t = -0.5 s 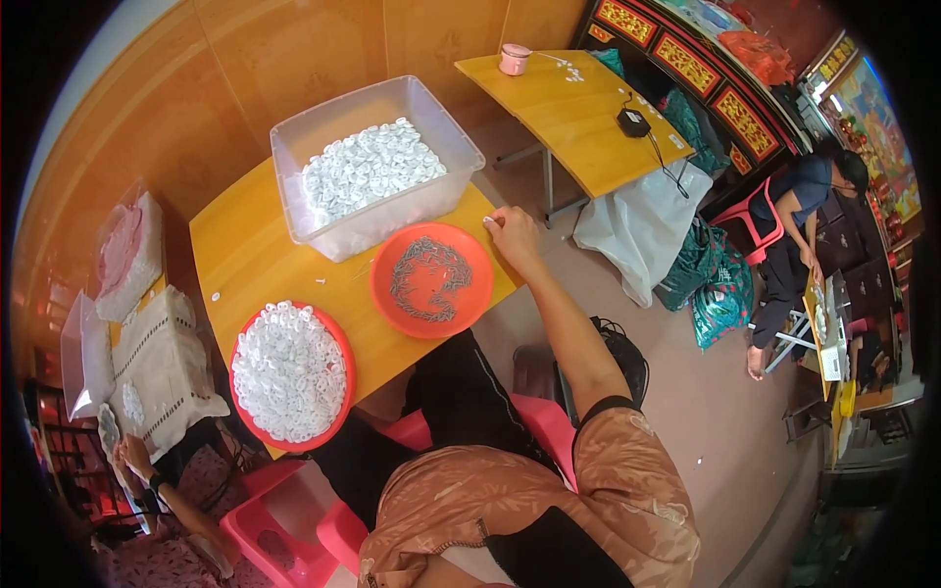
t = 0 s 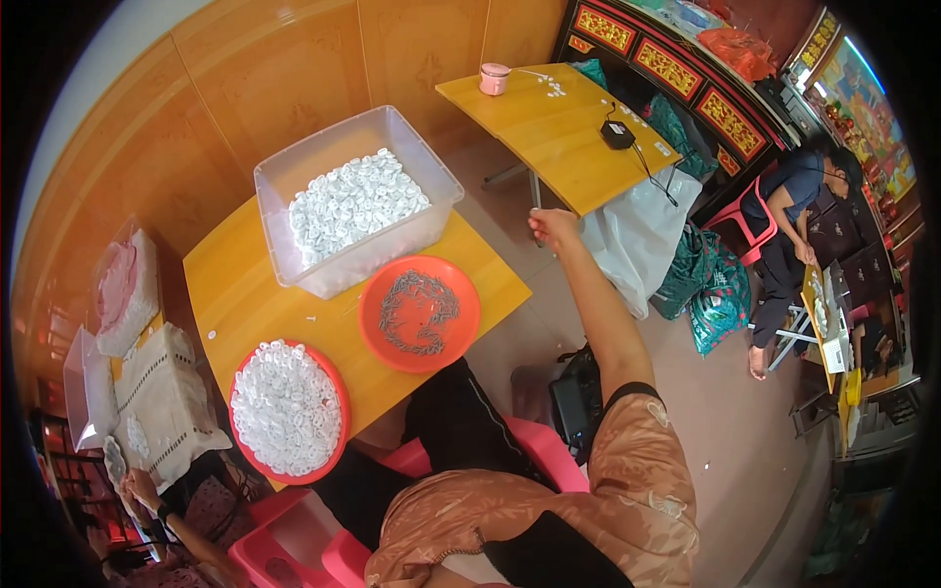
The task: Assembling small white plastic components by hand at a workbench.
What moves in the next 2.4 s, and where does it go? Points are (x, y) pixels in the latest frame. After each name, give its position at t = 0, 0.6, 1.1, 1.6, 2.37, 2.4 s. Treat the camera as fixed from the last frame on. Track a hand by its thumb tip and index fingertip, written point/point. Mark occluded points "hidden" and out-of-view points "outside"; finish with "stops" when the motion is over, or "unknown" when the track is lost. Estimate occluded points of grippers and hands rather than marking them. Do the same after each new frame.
small white plastic component: (534, 212) (557, 132) hidden hidden hidden hidden
left hand: (362, 520)/(363, 518) (360, 512)/(360, 510) (395, 586)/(394, 584) outside (319, 379)/(316, 367) (319, 379)/(316, 370)
right hand: (535, 212)/(537, 215) (551, 214)/(546, 213) (465, 234)/(459, 230) (336, 358)/(334, 353) (350, 360)/(347, 355) (356, 366)/(353, 360)

